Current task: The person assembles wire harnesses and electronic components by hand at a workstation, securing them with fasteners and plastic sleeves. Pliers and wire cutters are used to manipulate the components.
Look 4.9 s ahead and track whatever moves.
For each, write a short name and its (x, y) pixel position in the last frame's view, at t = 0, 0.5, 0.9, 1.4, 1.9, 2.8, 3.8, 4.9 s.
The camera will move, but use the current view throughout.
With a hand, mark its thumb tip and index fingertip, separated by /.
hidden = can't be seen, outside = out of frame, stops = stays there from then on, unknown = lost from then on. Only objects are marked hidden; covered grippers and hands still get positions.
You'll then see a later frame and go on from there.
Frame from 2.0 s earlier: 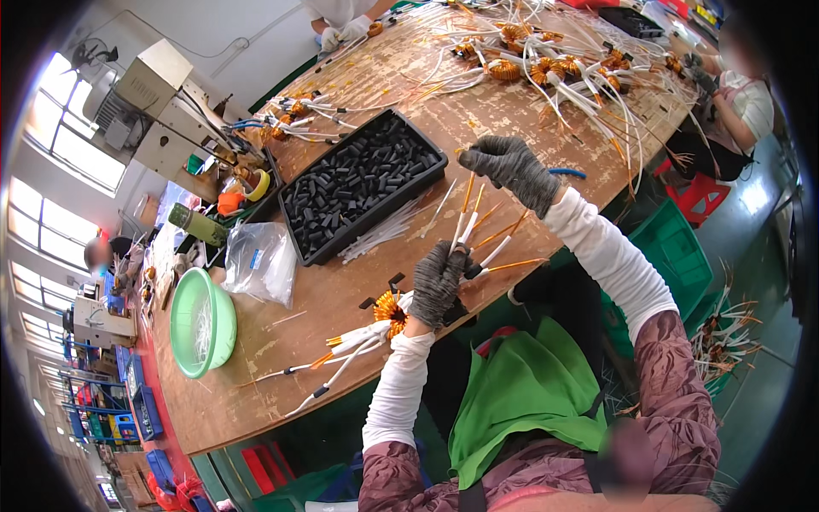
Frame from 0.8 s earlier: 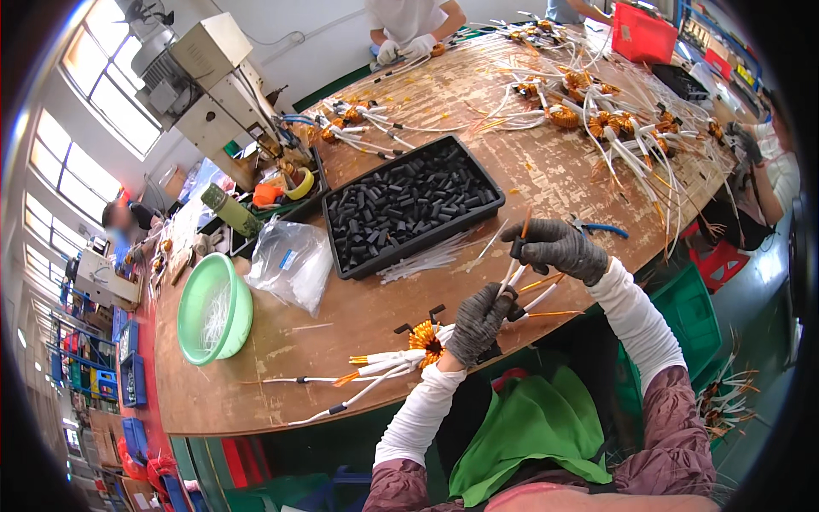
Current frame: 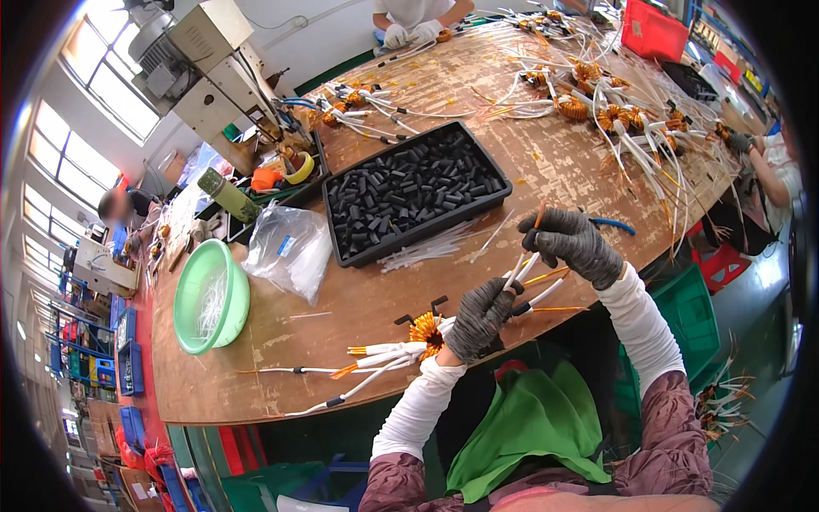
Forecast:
copper coil with white-sleeved leads: (427, 333) (426, 332) (426, 332) (424, 333) (434, 332) (466, 315) (447, 312) (453, 325)
short black sleeve: (531, 241) (529, 256) (513, 277) (500, 292) hidden hidden hidden hidden
left hand: (515, 293)/(523, 287) (514, 291)/(521, 286) (514, 293)/(521, 285) (497, 311)/(496, 290) (435, 351)/(409, 314) (486, 343)/(461, 293) (510, 268)/(511, 260) (424, 261)/(422, 247)
right hand: (542, 240)/(529, 228) (532, 263)/(530, 251) (522, 280)/(517, 270) (511, 291)/(508, 283) (551, 298)/(546, 295) (561, 277)/(551, 283) (545, 296)/(534, 303) (556, 322)/(548, 324)

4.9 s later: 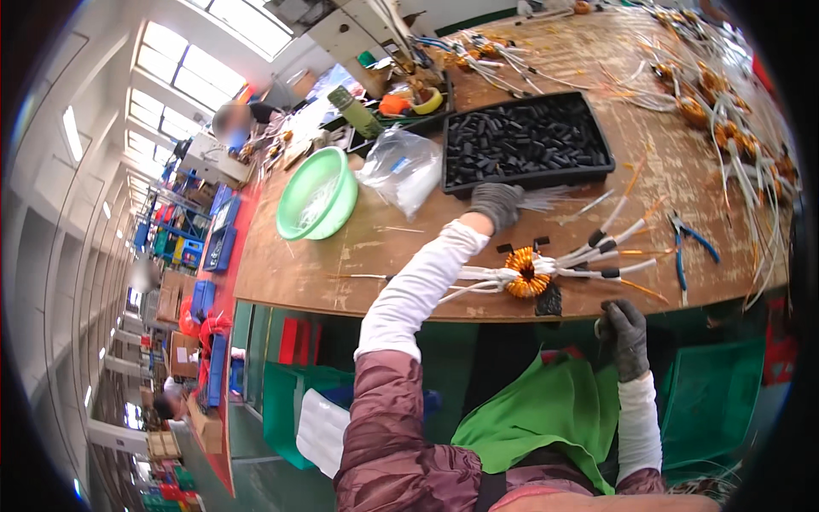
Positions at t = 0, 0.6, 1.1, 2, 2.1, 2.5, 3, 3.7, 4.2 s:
bunch of white cable ties: (531, 200) (519, 182) (491, 172) (510, 186) (513, 190) (562, 195) (591, 234) (598, 266) (602, 286)
white cable tie: hidden hidden hidden hidden hidden (504, 200) (523, 205) (532, 218) (544, 276)
left hand: (515, 209)/(517, 197) (507, 194)/(502, 192) (494, 183)/(488, 174) (492, 186)/(495, 199) (503, 193)/(505, 202) (510, 196)/(511, 202) (525, 203)/(527, 210) (531, 215)/(536, 221) (555, 278)/(562, 275)
right hand: (613, 309)/(606, 308) (602, 307)/(596, 307) (544, 265)/(540, 256) (505, 215)/(494, 223) (509, 221)/(498, 226) (548, 227)/(534, 227) (586, 263)/(561, 271) unknown

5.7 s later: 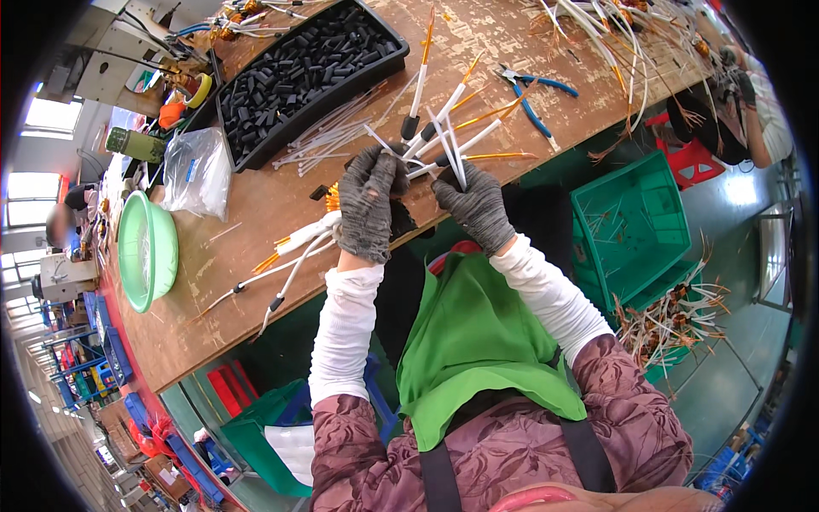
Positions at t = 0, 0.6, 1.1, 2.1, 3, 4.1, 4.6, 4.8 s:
copper coil with white-sleeved leads: (343, 201) (343, 201) (343, 201) (369, 202) (349, 200) (361, 204) (350, 195) (348, 200)
bunch of white cable ties: (452, 151) (461, 149) (462, 150) (465, 144) (469, 188) (485, 143) (467, 150) (469, 148)
white cable tie: (390, 151) (425, 178) (432, 182) (448, 224) stops
white cable tie: hidden hidden hidden hidden (418, 203) (365, 166) (448, 192) (443, 188)
left hand: (391, 156)/(400, 148) (418, 175)/(417, 165) (431, 185)/(436, 173) (370, 199)/(365, 186) (422, 206)/(423, 197) (388, 158)/(387, 152) (428, 186)/(435, 169) (427, 181)/(430, 165)
right hand: (440, 183)/(441, 172) (448, 182)/(440, 189) (448, 185)/(442, 195) (445, 165)/(446, 169) (465, 213)/(448, 230) (469, 169)/(462, 162) (457, 174)/(446, 181) (461, 177)/(447, 183)

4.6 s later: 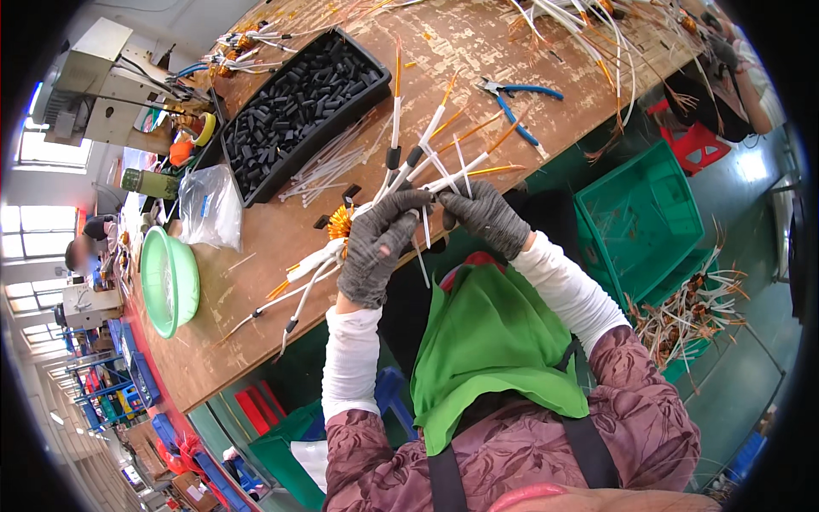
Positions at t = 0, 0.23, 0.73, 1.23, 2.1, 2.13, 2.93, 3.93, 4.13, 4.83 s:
copper coil with white-sleeved leads: (346, 227) (345, 230) (346, 233) (350, 232) (360, 232) (360, 234) (352, 234) (346, 235) (363, 235) (345, 228)
bunch of white cable ties: (454, 170) (455, 169) (457, 168) (456, 196) (443, 186) (449, 198) (436, 123) (457, 177) (475, 144) (434, 154)
white cable tie: (426, 220) (428, 213) (426, 199) (436, 219) (451, 260) stops
white cable tie: hidden hidden hidden hidden hidden hidden hidden (418, 189) (340, 174) (376, 162)
left hand: (413, 213)/(420, 195) (416, 206)/(417, 191) (413, 192)/(412, 183) (434, 217)/(437, 206) (372, 232)/(352, 209) (373, 233)/(354, 210) (388, 184)/(381, 171) (423, 199)/(423, 192) (349, 174)/(348, 173) (377, 158)/(380, 156)
right hand: (446, 196)/(437, 203) (449, 198)/(439, 205) (450, 200)/(441, 211) (446, 227)/(445, 224) (462, 162)/(462, 157) (469, 186)/(469, 180) (427, 150)/(424, 162) (453, 204)/(436, 215) (470, 174)/(451, 177) (426, 193)/(428, 201)

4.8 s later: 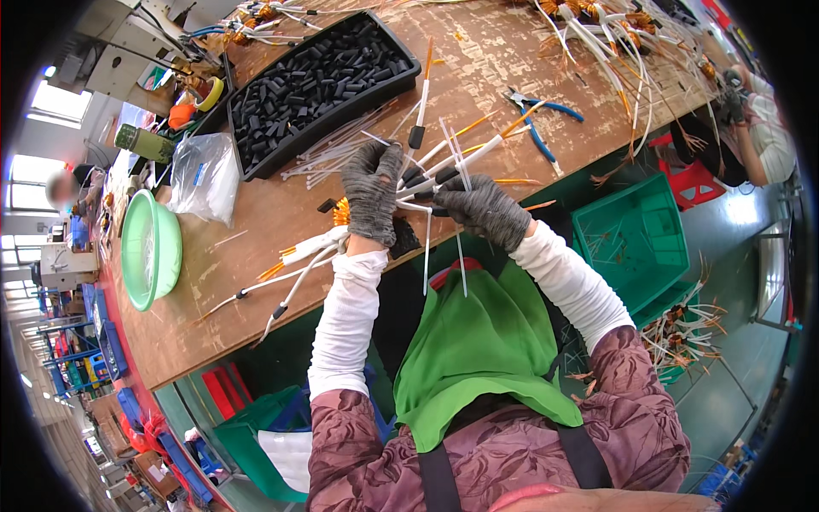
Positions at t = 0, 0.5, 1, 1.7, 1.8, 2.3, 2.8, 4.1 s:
copper coil with white-sleeved leads: (353, 215) (355, 214) (337, 230) (373, 208) (373, 206) (385, 195) (390, 195) (356, 229)
bunch of white cable ties: (456, 154) (465, 158) (476, 158) (491, 159) (496, 188) (524, 131) (517, 132) hidden
white cable tie: (394, 151) (434, 200) hidden hidden hidden hidden hidden hidden
left hand: (397, 148)/(399, 146) (420, 212)/(427, 198) (424, 211)/(423, 194) (454, 211)/(452, 200) (449, 199)/(445, 190) (451, 189)/(441, 181) (444, 192)/(440, 182) (400, 196)/(387, 174)
right hand: (442, 190)/(441, 199) (445, 201)/(441, 209) (437, 203)/(425, 209) (463, 201)/(450, 189) (462, 218)/(450, 200) (500, 162)/(492, 144) (494, 167)/(490, 154) (498, 200)/(485, 196)

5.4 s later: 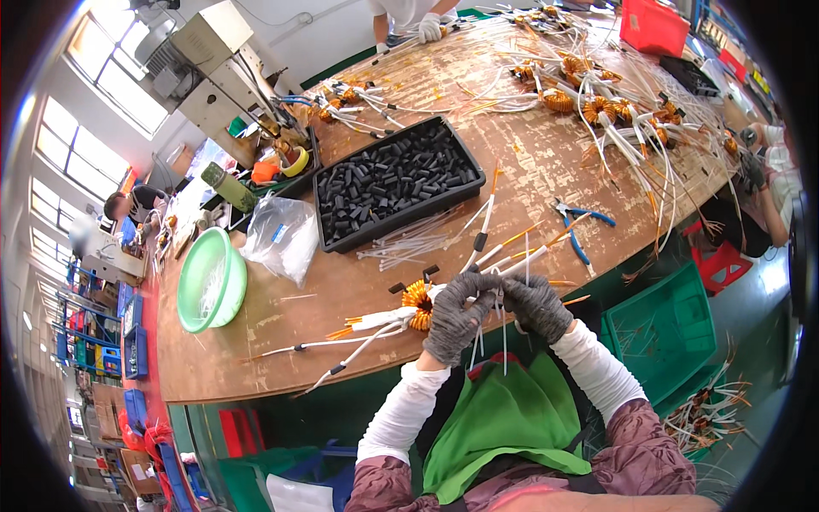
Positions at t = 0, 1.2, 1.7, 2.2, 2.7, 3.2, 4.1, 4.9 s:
copper coil with white-sleeved leads: (421, 305) (451, 292) (411, 307) (424, 304) (437, 308) (431, 305) (433, 305) (417, 306)
bunch of white cable ties: (527, 259) hidden hidden (533, 299) (531, 256) (529, 265) (437, 242) (469, 267)
white cable tie: (498, 294) hidden hidden (503, 295) (505, 325) stops
left hand: (493, 296)/(499, 284) (516, 273)/(512, 270) (496, 301)/(496, 289) (501, 319)/(511, 307) (449, 294)/(448, 272) (429, 302)/(419, 280) (445, 239)/(449, 241) (458, 266)/(455, 255)
right hand: (509, 281)/(505, 291) (554, 299)/(547, 268) (512, 292)/(499, 296) (506, 324)/(507, 325) (521, 278)/(520, 267) (522, 298)/(521, 293) (491, 262)/(487, 274) (488, 269)/(483, 283)

